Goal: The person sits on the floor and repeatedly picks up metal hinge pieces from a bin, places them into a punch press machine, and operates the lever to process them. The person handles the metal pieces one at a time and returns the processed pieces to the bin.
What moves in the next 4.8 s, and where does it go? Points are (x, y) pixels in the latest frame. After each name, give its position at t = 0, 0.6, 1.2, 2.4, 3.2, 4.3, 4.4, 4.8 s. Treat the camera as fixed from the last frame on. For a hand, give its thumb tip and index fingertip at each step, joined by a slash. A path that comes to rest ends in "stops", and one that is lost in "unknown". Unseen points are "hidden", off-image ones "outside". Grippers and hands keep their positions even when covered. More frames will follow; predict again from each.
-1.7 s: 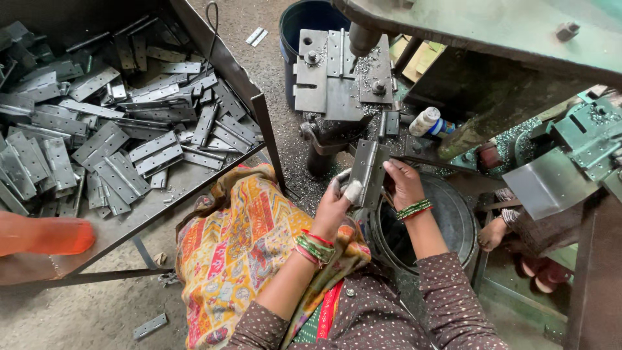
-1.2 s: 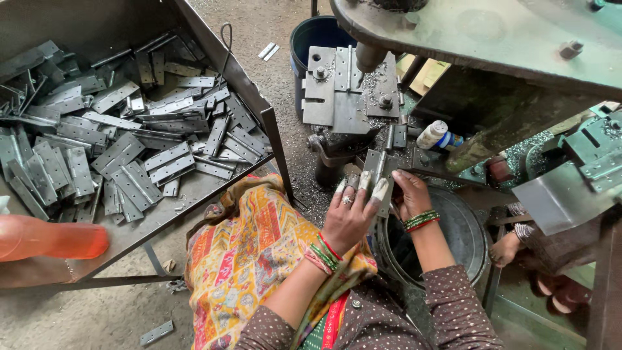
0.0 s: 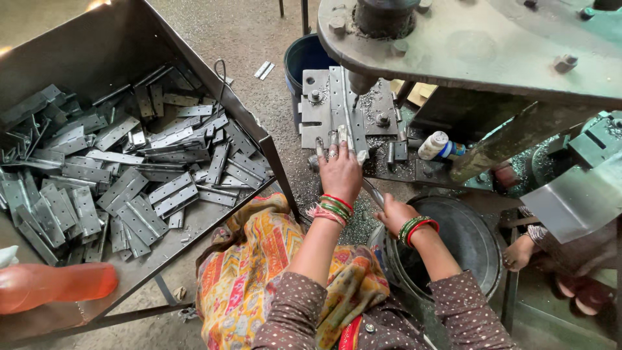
steel hinge: (349, 130) (348, 124) (349, 124) (346, 113) (343, 90) (322, 136) (321, 136) (348, 129)
metal press lever: (374, 193) (374, 207) (372, 208) (372, 205) (376, 207) (374, 194) stops
left hand: (354, 157)/(348, 146) (352, 149)/(345, 140) (349, 154)/(345, 147) (348, 144)/(343, 138) (343, 116)/(341, 115) (346, 142)/(347, 128) (341, 136)/(339, 121) (358, 151)/(346, 141)
right hand: (377, 214)/(390, 208) (374, 219)/(385, 213) (369, 218)/(380, 212) (371, 220)/(381, 211) (375, 222)/(385, 220) (372, 212)/(389, 207) stops

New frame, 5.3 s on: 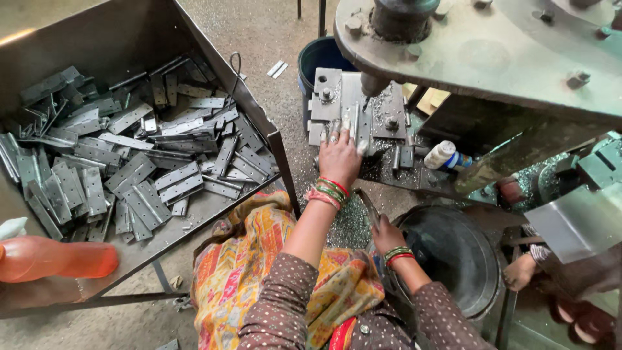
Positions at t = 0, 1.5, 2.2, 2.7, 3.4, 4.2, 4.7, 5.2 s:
steel hinge: (356, 123) (357, 91) stops
steel hinge: (225, 156) (225, 156) (234, 150) (237, 153) (293, 111) (349, 136) (335, 125) (340, 127)
metal press lever: (372, 211) (374, 212) (409, 201) (408, 201) (388, 199) (381, 198) (383, 197) (385, 194)
left hand: (358, 149)/(348, 139) (354, 123)/(353, 121) (236, 157)/(227, 150) (240, 166)/(229, 155) (279, 152)/(282, 135) (344, 155)/(337, 156) (328, 152)/(332, 138) (348, 152)/(335, 129)
right hand: (372, 225)/(380, 219) (371, 225)/(381, 223) (402, 218)/(420, 216) (400, 216)/(418, 216) (384, 217)/(401, 213) (376, 214)/(395, 211) (376, 212)/(395, 208) (380, 210)/(398, 204)

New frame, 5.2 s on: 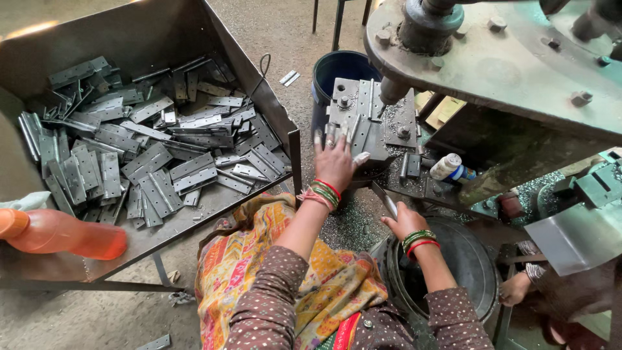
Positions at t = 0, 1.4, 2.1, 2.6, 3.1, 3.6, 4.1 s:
steel hinge: (354, 133) (369, 120) (371, 102) (372, 130) (374, 133) (359, 137) (370, 131)
metal press lever: (389, 203) (383, 219) (384, 219) (386, 210) (385, 209) (384, 206) (381, 220)
left hand: (359, 158)/(347, 136) (368, 149)/(363, 139) (364, 125)/(363, 125) (365, 165)/(362, 156) (386, 145)/(380, 144) (355, 160)/(343, 141) (368, 155)/(361, 144)
right hand: (383, 218)/(401, 214) (381, 231)/(391, 225) (383, 234)/(391, 231) (380, 227)/(398, 224) (378, 223)/(395, 222) (379, 225)/(396, 221) (377, 232)/(388, 226)

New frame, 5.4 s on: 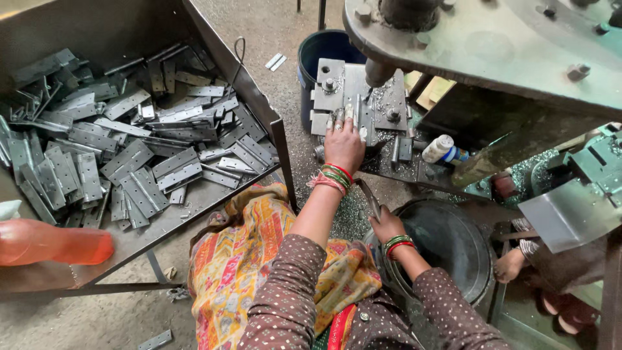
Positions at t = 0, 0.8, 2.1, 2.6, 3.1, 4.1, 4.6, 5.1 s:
steel hinge: (358, 119) (356, 106) (357, 86) (357, 86) (357, 86) (357, 86) (359, 75) (357, 74)
steel hinge: (178, 170) (178, 170) (178, 170) (184, 168) (193, 165) (313, 133) (359, 117) (357, 119)
metal press lever: (374, 204) (375, 204) (383, 179) (383, 179) (383, 179) (378, 172) (381, 177) (373, 204)
left hand: (360, 139)/(352, 130) (354, 131)/(350, 121) (283, 193)/(275, 174) (212, 177)/(198, 164) (205, 171)/(207, 162) (303, 132)/(298, 115) (363, 138)/(355, 130) (363, 140)/(353, 132)
right hand: (367, 217)/(379, 213) (370, 215)/(382, 210) (363, 231)/(358, 192) (295, 232)/(283, 199) unknown

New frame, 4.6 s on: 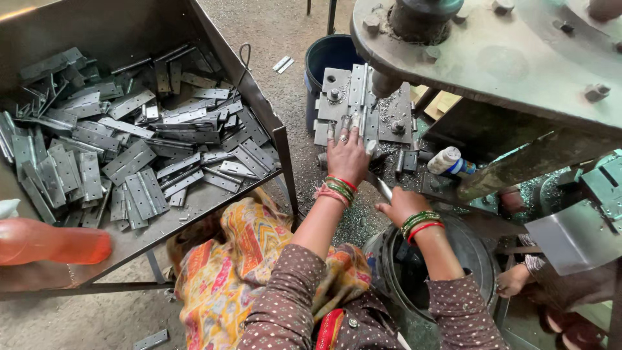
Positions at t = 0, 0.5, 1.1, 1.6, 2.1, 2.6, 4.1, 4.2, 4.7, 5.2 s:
steel hinge: (363, 126) (361, 128) (362, 128) (363, 116) (364, 123) (364, 123) (363, 122) (363, 122) (363, 119) (366, 108)
metal press lever: (383, 189) (373, 215) (378, 213) (377, 213) hidden hidden (377, 197) (378, 201) (380, 205) (381, 207)
left hand: (366, 147)/(359, 139) (367, 149)/(356, 141) (359, 148)/(355, 140) (361, 141)/(356, 128) (425, 232)/(434, 207) (416, 239)/(416, 213) (364, 151)/(355, 142) (367, 150)/(354, 142) (365, 145)/(355, 135) (365, 136)/(361, 126)
right hand: (377, 206)/(397, 201) (371, 228)/(382, 224) (373, 225)/(388, 223) (373, 228)/(386, 217) (382, 223)/(392, 195) (382, 239)/(381, 215) (377, 219)/(396, 216) (377, 221)/(395, 219) (378, 225)/(392, 219) (379, 228)/(393, 223)

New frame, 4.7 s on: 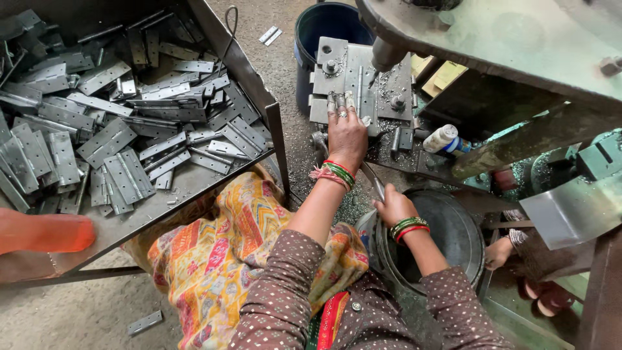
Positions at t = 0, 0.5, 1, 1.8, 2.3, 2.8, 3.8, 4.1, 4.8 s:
steel hinge: (360, 93) (362, 81) (360, 65) (372, 131) (344, 103) (362, 104) (362, 68) (360, 63) (366, 61)
steel hinge: (165, 156) (165, 156) (165, 156) (165, 156) (165, 156) (165, 156) (165, 156) (165, 156) (178, 141)
metal press lever: (376, 184) (377, 188) (373, 196) (372, 185) (376, 185) (367, 191) (380, 187) (380, 190) (428, 183)
left hand: (361, 121)/(351, 111) (361, 112)/(356, 101) (355, 95)/(352, 94) (362, 149)/(362, 144) (357, 120)/(334, 102) (358, 130)/(353, 116) (354, 100)/(353, 95) (352, 103)/(351, 95) (165, 138)/(173, 134)
right hand: (372, 203)/(386, 197) (373, 206)/(387, 202) (370, 207)/(380, 204) (369, 203)/(385, 200) (371, 203)/(386, 198) (369, 207)/(380, 202) (376, 209)/(388, 205) (374, 208)/(388, 201) (415, 199)/(426, 190)

